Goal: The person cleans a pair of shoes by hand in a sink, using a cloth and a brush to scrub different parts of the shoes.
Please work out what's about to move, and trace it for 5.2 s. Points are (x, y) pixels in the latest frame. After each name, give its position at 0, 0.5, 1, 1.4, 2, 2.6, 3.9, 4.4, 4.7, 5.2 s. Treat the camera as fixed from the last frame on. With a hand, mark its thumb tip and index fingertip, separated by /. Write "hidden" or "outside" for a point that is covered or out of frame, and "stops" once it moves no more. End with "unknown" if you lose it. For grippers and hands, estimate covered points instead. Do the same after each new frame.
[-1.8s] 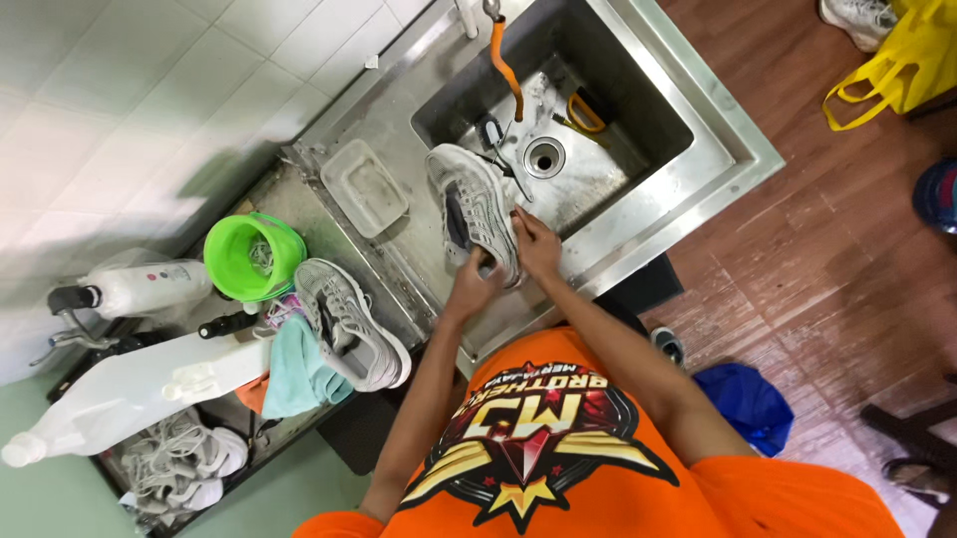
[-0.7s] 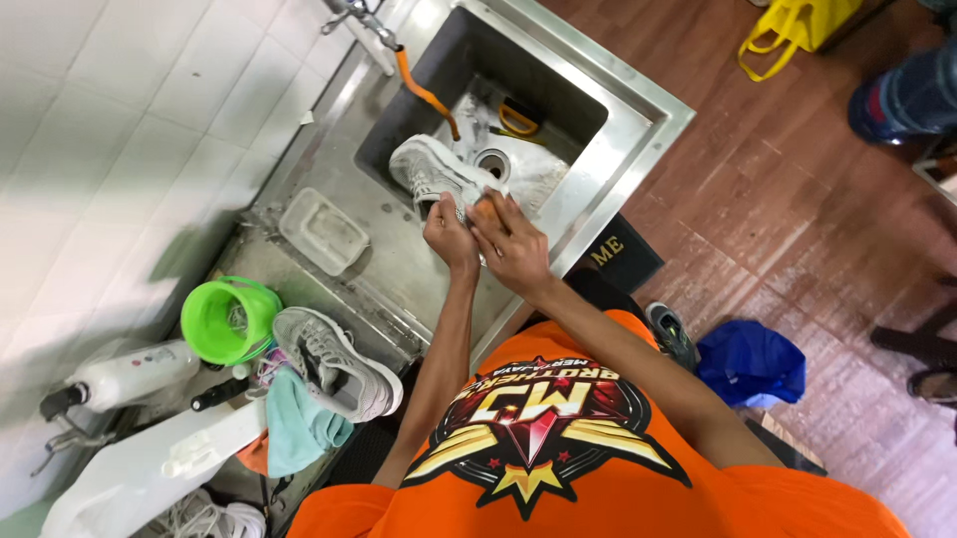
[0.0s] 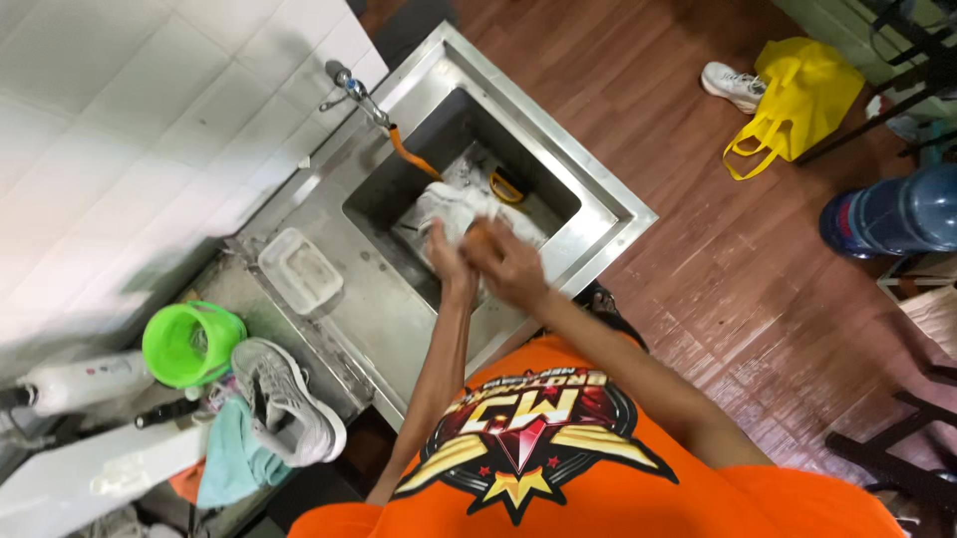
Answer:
grey sneaker with white sole: (456, 217) (481, 210) (468, 247) (451, 244) (447, 241) (449, 238) (451, 250) (429, 238) (432, 239) (439, 244)
orange wooden scrub brush: (478, 239) (531, 181) (508, 226) (492, 219) (505, 227) (498, 212) (488, 218) (500, 248) (494, 243) (491, 218)
left hand: (440, 214)/(447, 214) (458, 189)/(469, 193) (467, 227)/(458, 234) (476, 235)/(466, 239) (459, 234)/(450, 238) (477, 258)/(472, 255) (468, 253)/(466, 266) (440, 240)/(430, 241) (455, 240)/(438, 236) (481, 251)/(474, 250)
right hand: (468, 250)/(463, 241) (517, 192)/(520, 173) (487, 237)/(484, 222) (475, 231)/(469, 212) (487, 239)/(481, 222) (482, 225)/(477, 205) (471, 235)/(465, 218) (478, 256)/(473, 244) (481, 256)/(471, 246) (474, 232)/(468, 217)

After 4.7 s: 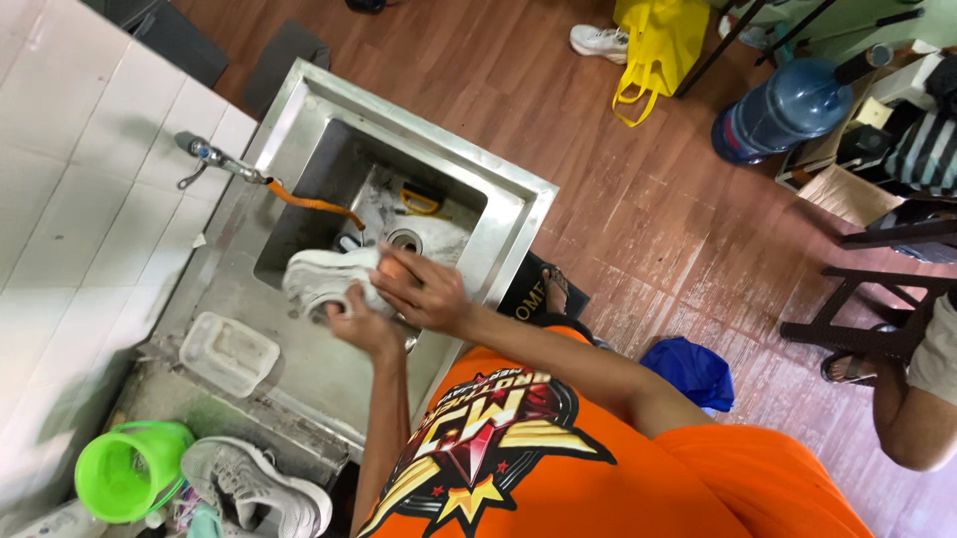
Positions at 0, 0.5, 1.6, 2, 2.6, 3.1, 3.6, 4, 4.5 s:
grey sneaker with white sole: (338, 282) (346, 286) (350, 332) (358, 333) (377, 310) (382, 305) (372, 316) stops
orange wooden scrub brush: (393, 269) (381, 247) (359, 319) (360, 333) (395, 332) (411, 315) (389, 315) (380, 318) (358, 296)
left hand: (361, 276)/(345, 277) (391, 278)/(384, 279) (330, 327)/(338, 327) (332, 325)/(346, 315) (338, 289)/(356, 280) (405, 328)/(362, 282) (345, 292)/(358, 286) (346, 295)/(357, 287) (349, 290)/(366, 283)
right hand: (384, 286)/(370, 280) (370, 265)/(357, 253) (348, 338)/(339, 333) (349, 348)/(343, 343) (380, 335)/(374, 325) (397, 321)/(395, 315) (374, 327)/(371, 322) (363, 332)/(360, 324) (342, 312)/(337, 303)

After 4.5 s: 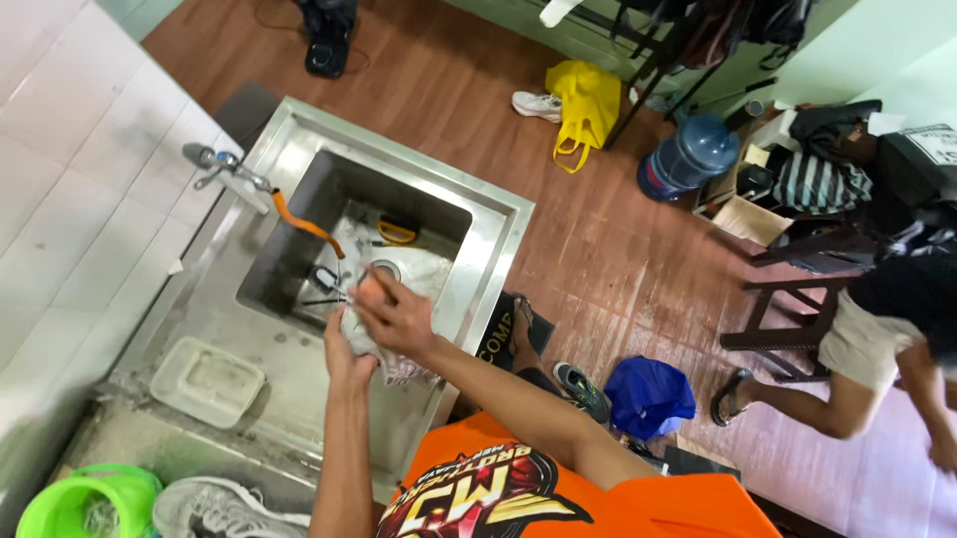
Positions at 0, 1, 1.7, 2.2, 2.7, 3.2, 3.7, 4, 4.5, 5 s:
grey sneaker with white sole: (374, 332) (369, 328) (378, 339) (380, 339) (394, 348) (340, 358) (353, 366) (362, 373) (377, 372) (353, 368)
orange wooden scrub brush: (372, 288) (401, 310) (407, 326) (375, 299) (360, 274) (350, 317) (358, 309) hidden hidden hidden
left hand: (346, 302)/(362, 295) (338, 301)/(349, 303) (340, 315)/(357, 308) (357, 316)/(368, 318) (354, 313)/(368, 315) (342, 335)/(318, 356) (380, 342)/(352, 345) (395, 357)/(374, 351) (400, 358)/(386, 358) (322, 344)/(333, 340)
right hand: (356, 305)/(352, 296) (386, 319)/(383, 308) (394, 337)/(391, 324) (364, 312)/(355, 304) (331, 291)/(345, 271) (337, 330)/(325, 320) (345, 329)/(350, 325) (369, 341)/(364, 337) (351, 345)/(370, 335) (315, 313)/(303, 295)

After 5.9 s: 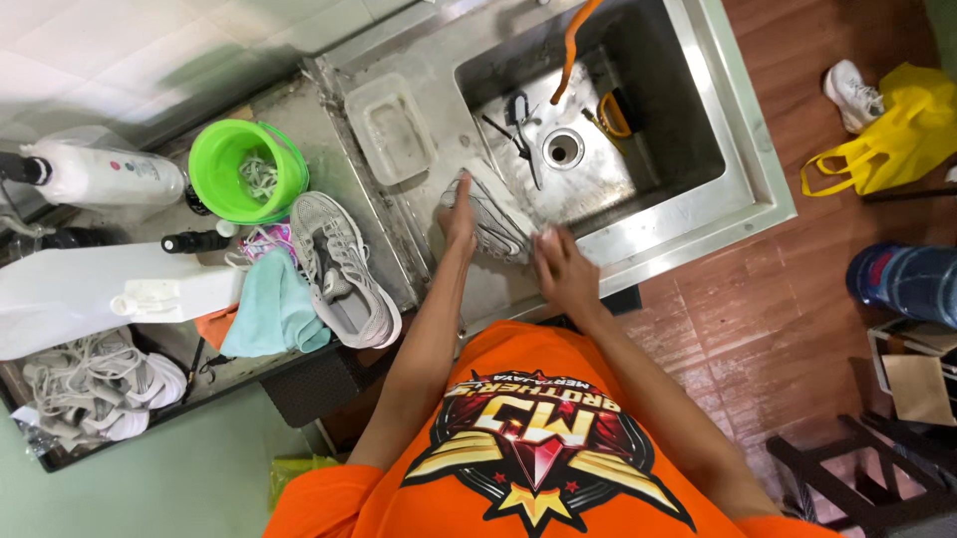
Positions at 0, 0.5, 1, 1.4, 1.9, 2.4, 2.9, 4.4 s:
orange wooden scrub brush: (547, 247) (535, 217) (510, 197) (515, 195) (521, 205) (567, 257) (572, 276) (548, 252)
left hand: (468, 175)/(455, 208) (462, 169)/(466, 200) (466, 174)/(463, 200) (467, 174)/(473, 201) (464, 177)/(461, 198) (461, 176)/(471, 199) (464, 173)/(462, 196) (460, 170)/(467, 192)
right hand: (532, 252)/(530, 232) (523, 227)/(519, 214) (501, 208)/(495, 194) (502, 203)/(501, 192) (512, 212)/(510, 197) (559, 267)/(552, 257) (554, 281)/(556, 272) (533, 255)/(533, 242)

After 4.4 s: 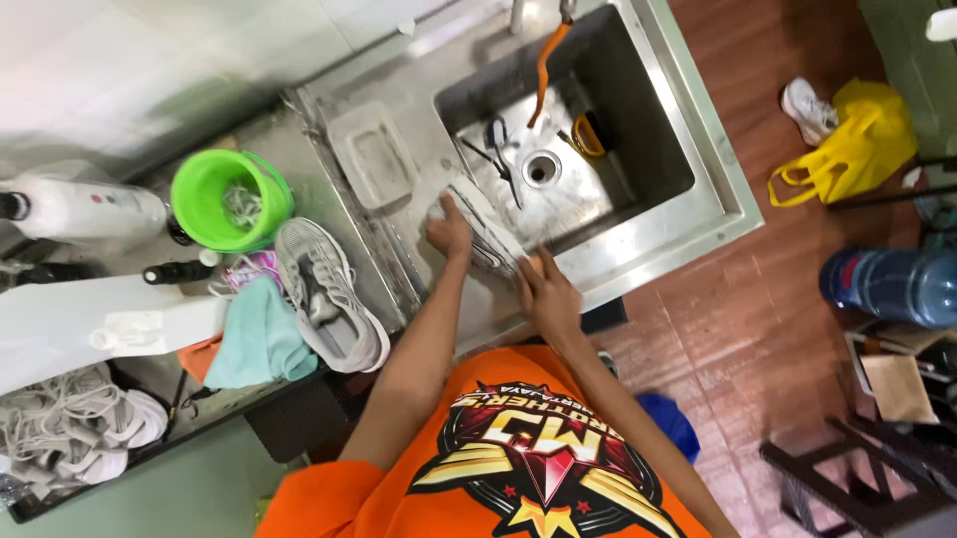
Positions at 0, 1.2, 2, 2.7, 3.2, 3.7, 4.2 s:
grey sneaker with white sole: (483, 230) (496, 260) (507, 255) (499, 247) (500, 252) (503, 247) (558, 234)
orange wooden scrub brush: (531, 267) (454, 160) (458, 164) (486, 203) (460, 190) (540, 243) (589, 247)
left hand: (442, 192)/(449, 213) (440, 195)/(452, 229) (439, 197)/(464, 220) (437, 198)/(465, 215) (435, 201)/(468, 214) (448, 192)/(472, 211) (536, 230)/(551, 234)
right hand: (516, 271)/(516, 258) (444, 172)/(438, 159) (446, 175)/(441, 165) (473, 214)/(468, 204) (447, 202)/(442, 193) (530, 248)/(526, 232) (571, 251)/(574, 240)

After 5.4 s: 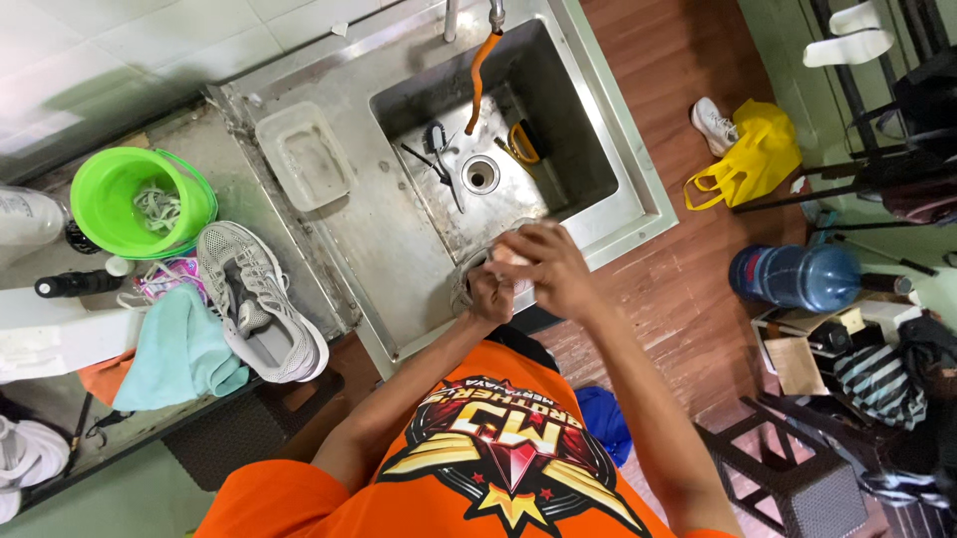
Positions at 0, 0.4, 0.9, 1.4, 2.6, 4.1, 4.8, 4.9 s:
grey sneaker with white sole: (493, 278) (507, 281) (500, 276) (498, 274) (499, 263) (422, 225) (421, 241) (423, 250)
orange wooden scrub brush: (510, 256) (541, 238) (543, 247) (541, 248) (555, 258) (476, 225) (484, 280) (490, 303)
left hand: (502, 275)/(524, 274) (507, 287)/(514, 292) (498, 281)/(504, 289) (491, 288)/(492, 279) (525, 303)/(509, 305) (395, 194)/(401, 217) (382, 207)/(375, 227) (377, 213)/(376, 228)
right hand: (521, 266)/(489, 267) (550, 257)/(523, 249) (548, 269)/(521, 254) (547, 264)/(519, 258) (561, 275)/(531, 283) (469, 229)/(461, 224) (473, 293)/(465, 281) (486, 314)/(478, 305)

